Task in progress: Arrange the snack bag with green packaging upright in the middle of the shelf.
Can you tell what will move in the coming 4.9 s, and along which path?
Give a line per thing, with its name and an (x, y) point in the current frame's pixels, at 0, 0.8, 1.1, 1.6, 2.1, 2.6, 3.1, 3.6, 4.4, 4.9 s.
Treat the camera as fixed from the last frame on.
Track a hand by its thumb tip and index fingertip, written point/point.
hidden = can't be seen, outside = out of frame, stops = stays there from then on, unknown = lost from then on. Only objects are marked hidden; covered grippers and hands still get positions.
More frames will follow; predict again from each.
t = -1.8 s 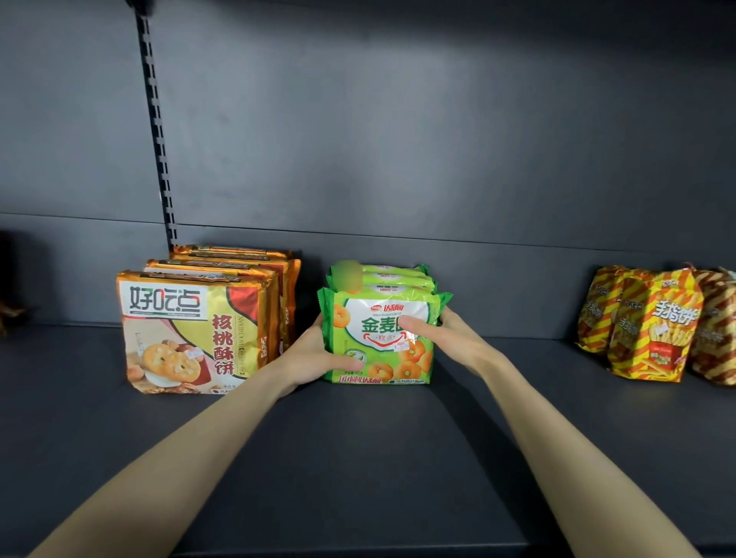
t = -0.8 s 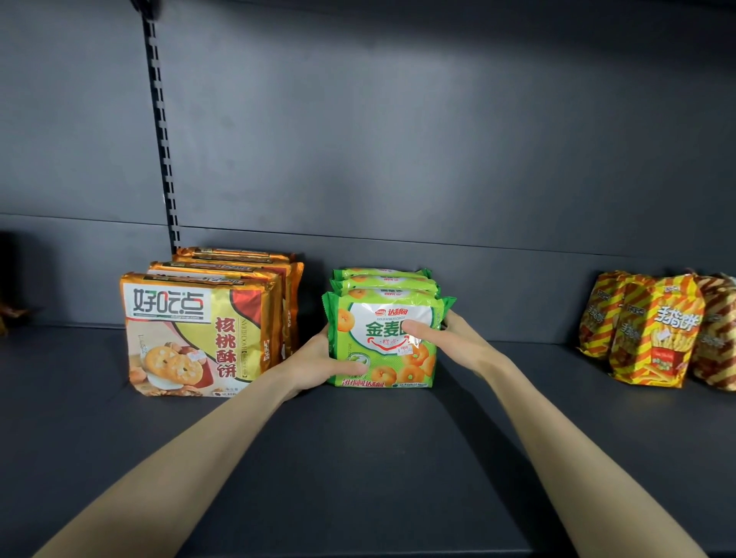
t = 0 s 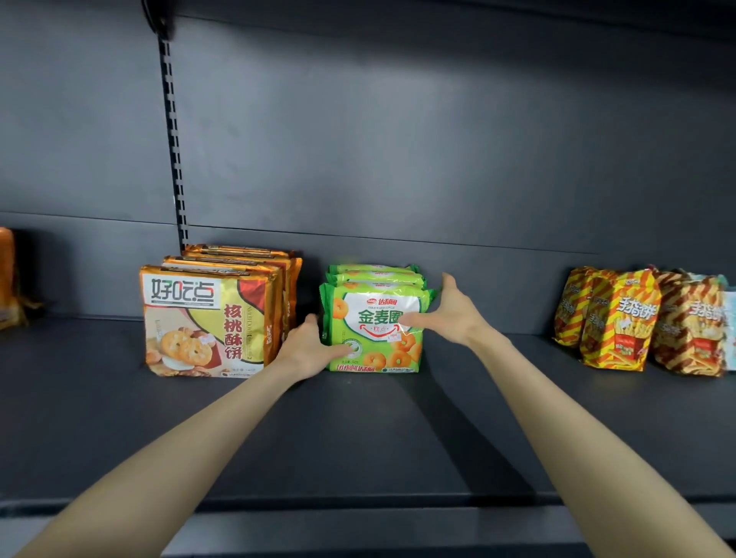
gold walnut cookie bags bunch: (215, 318) (215, 318) (215, 318) (222, 317) (219, 318) (216, 317) (226, 319) (231, 318) (219, 317) (219, 317)
left hand: (351, 347)/(320, 321) (229, 315)/(214, 263) (194, 319)/(190, 244) (198, 316)/(215, 249) (196, 315)/(212, 250) (192, 314)/(180, 223) (189, 351)/(182, 277) (189, 348)/(183, 285) (287, 378)/(280, 340) (362, 366)/(319, 306)
right hand: (401, 319)/(442, 273) (311, 284)/(325, 249) (269, 258)/(297, 233) (263, 236)/(273, 256) (247, 237)/(249, 260) (215, 287)/(254, 243) (235, 327)/(248, 250) (235, 325)/(249, 251) (362, 320)/(378, 264) (390, 343)/(403, 264)

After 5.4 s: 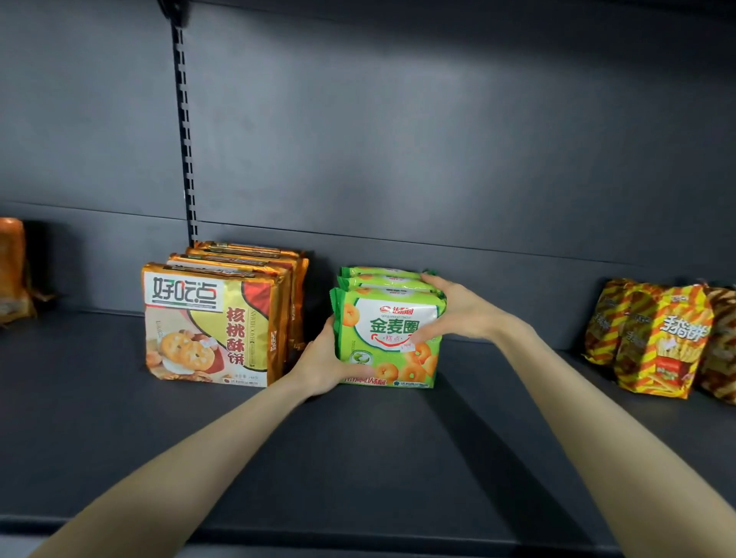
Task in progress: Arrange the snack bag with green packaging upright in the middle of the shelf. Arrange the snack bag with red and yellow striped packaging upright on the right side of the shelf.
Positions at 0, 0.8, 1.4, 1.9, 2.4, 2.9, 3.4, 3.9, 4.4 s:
green biscuit bags bunch: (389, 333) (382, 332) (365, 329) stops
yellow and red striped snack bags bunch: (655, 338) (655, 338) (655, 338) (655, 338) (655, 338) (642, 340) (627, 338) (610, 335) (528, 325)
left hand: (377, 373)/(352, 315) (368, 370)/(344, 322) (373, 377)/(354, 356) (597, 373)/(575, 316) (713, 368)/(674, 311) (686, 372)/(626, 304) (666, 382)/(627, 315) (642, 376)/(606, 316) (549, 366)/(522, 312)
right hand: (413, 347)/(416, 280) (400, 340)/(410, 277) (456, 340)/(463, 290) (656, 346)/(648, 289) outside (713, 342)/(719, 290) (676, 341)/(676, 288) (657, 338)/(654, 286) (562, 328)/(563, 277)

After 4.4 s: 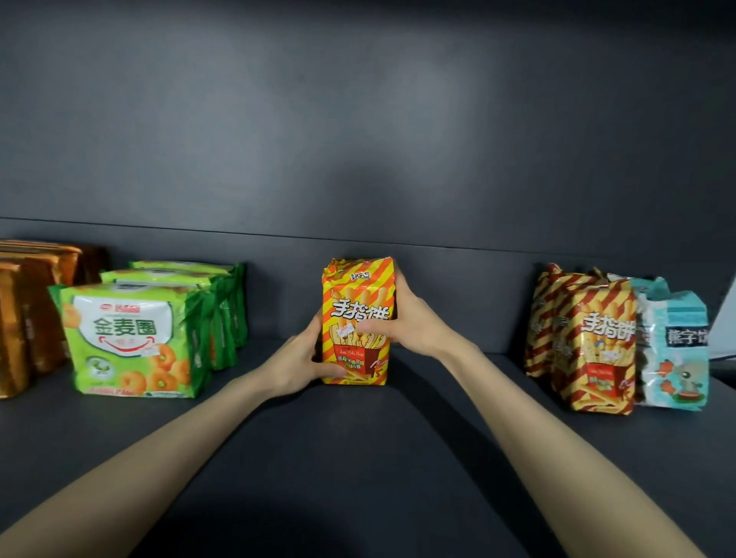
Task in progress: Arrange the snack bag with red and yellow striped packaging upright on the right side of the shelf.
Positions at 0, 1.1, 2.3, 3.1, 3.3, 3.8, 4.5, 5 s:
yellow and red striped snack bags bunch: (357, 321) (305, 318) (302, 318) (295, 319) stops
brown-red striped snack bags bunch: (589, 341) (589, 341) (589, 341) (589, 341) (589, 341) (589, 341) (590, 341) (573, 335)
left hand: (350, 368)/(340, 306) (290, 364)/(284, 312) (286, 363)/(287, 327) (286, 358)/(277, 336) (340, 337)/(333, 300) (572, 362)/(540, 299) (619, 396)/(540, 307) (589, 382)/(555, 307)
right hand: (355, 323)/(381, 264) (289, 322)/(317, 270) (288, 322)/(318, 278) (350, 327)/(371, 286) (408, 323)/(425, 276) (642, 359)/(637, 302) (613, 343)/(618, 260) (588, 337)/(586, 265)

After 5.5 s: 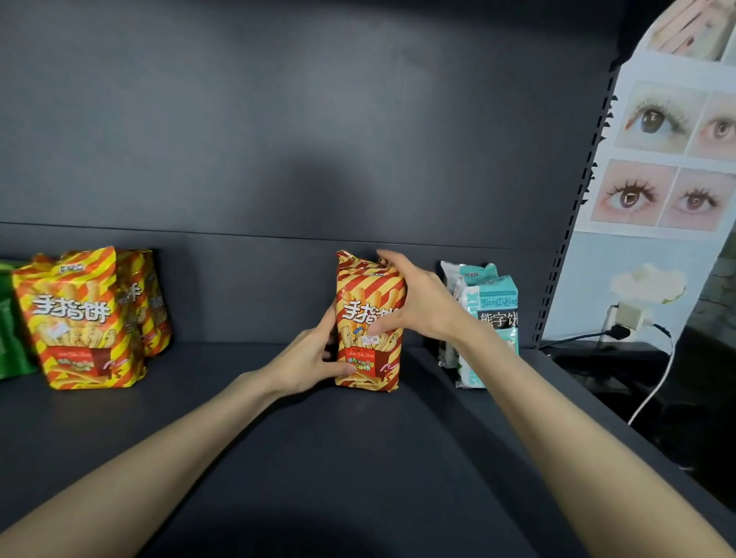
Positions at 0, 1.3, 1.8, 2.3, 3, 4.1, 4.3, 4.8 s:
brown-red striped snack bags bunch: (369, 322) (225, 319) (224, 317) (218, 318) stops
left hand: (360, 365)/(348, 292) (202, 359)/(186, 291) (202, 370)/(197, 315) (193, 373)/(190, 317) (193, 377)/(196, 333) (194, 374)/(195, 333) (192, 373)/(194, 327) (192, 372)/(191, 327)
right hand: (363, 330)/(375, 251) (203, 335)/(237, 280) (200, 331)/(235, 289) (193, 330)/(234, 286) (204, 335)/(237, 287) (204, 334)/(240, 293) stops

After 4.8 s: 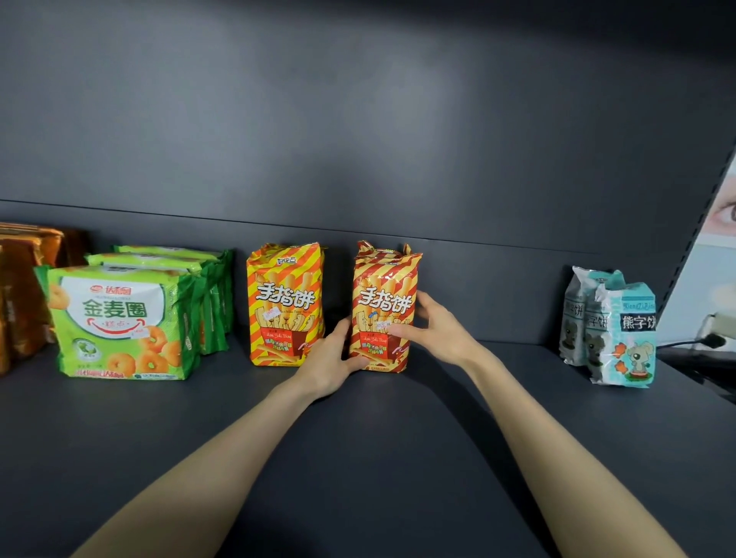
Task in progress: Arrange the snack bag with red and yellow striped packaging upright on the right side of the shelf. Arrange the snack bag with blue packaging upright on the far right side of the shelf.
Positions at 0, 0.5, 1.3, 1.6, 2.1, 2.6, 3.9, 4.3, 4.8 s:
light blue bear biscuit bags bunch: (615, 329) (615, 329) (615, 329) (615, 329) (615, 329) (615, 329) (530, 317) (481, 313) (476, 313)
left hand: (372, 355)/(358, 315) (368, 356)/(355, 314) (369, 356)/(358, 327) (363, 362)/(348, 363) (491, 328)/(482, 287) (618, 351)/(581, 304) (526, 356)/(514, 304) (473, 347)/(461, 292) (470, 361)/(443, 306)
right hand: (385, 324)/(399, 290) (381, 326)/(394, 302) (383, 324)/(397, 304) (406, 331)/(423, 304) (545, 304)/(547, 272) (666, 316)/(660, 280) (543, 316)/(544, 283) (490, 311)/(497, 279) (485, 326)/(511, 253)

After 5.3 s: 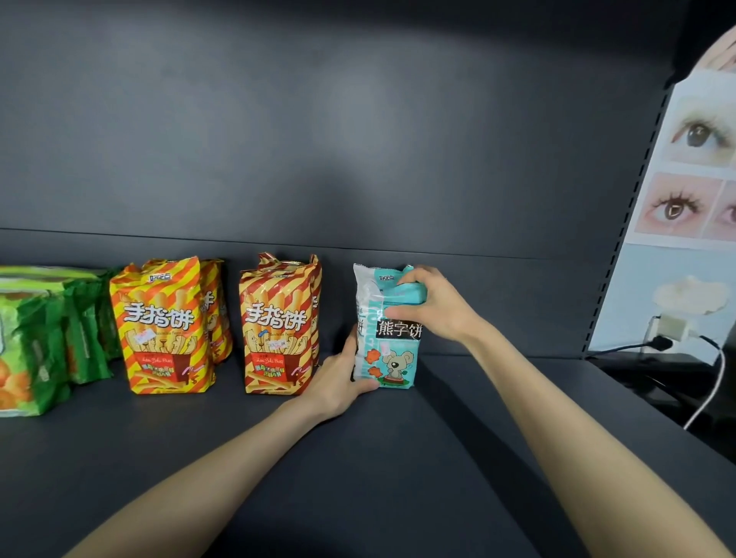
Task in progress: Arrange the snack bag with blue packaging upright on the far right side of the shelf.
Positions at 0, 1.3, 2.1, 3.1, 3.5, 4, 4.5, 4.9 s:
left hand: (379, 377)/(361, 318) (380, 366)/(368, 328) (382, 367)/(369, 332) (378, 368)/(364, 338) (347, 363)/(338, 340) (262, 376)/(234, 330) (269, 371)/(253, 320) (270, 369)/(255, 321)
right hand: (385, 311)/(393, 289) (375, 288)/(387, 260) (381, 321)/(394, 269) (380, 319)/(395, 272) (382, 308)/(389, 270) (300, 303)/(317, 254) (294, 307)/(299, 263) (297, 304)/(299, 263)

